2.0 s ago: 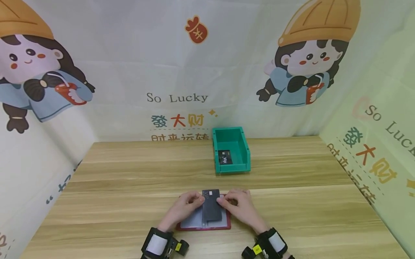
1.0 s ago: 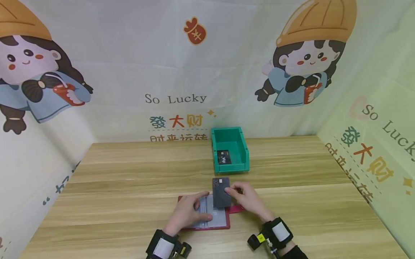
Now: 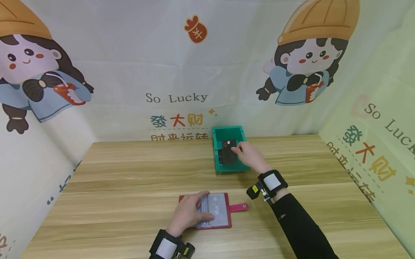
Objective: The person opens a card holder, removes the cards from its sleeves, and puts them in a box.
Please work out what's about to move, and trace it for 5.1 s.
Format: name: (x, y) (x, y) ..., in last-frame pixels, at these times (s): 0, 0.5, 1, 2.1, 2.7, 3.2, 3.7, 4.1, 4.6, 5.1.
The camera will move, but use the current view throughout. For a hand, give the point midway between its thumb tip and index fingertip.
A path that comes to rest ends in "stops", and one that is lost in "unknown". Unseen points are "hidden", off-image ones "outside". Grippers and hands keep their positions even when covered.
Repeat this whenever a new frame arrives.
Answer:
right hand: (229, 151) (225, 147) (221, 150) (223, 150) (220, 151) (217, 169) (213, 188) (214, 193) (214, 190) (214, 194)

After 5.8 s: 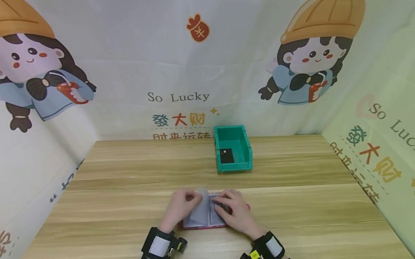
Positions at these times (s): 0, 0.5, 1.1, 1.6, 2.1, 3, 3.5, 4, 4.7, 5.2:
dark VIP card: (219, 209) (219, 209) (219, 209) (219, 209) (216, 209) (215, 208) (211, 208) (207, 208) (202, 207) (202, 204)

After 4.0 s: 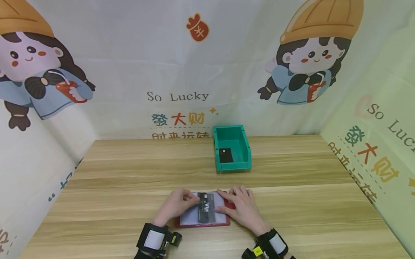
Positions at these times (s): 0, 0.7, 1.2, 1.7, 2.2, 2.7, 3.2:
dark VIP card: (206, 207) (200, 206) (201, 204) (209, 201) (213, 200) (225, 178) hidden
left hand: (194, 197) (190, 195) (190, 193) (196, 191) (200, 191) (196, 187) unknown
right hand: (212, 195) (212, 195) (212, 195) (214, 190) (212, 194) (223, 175) unknown

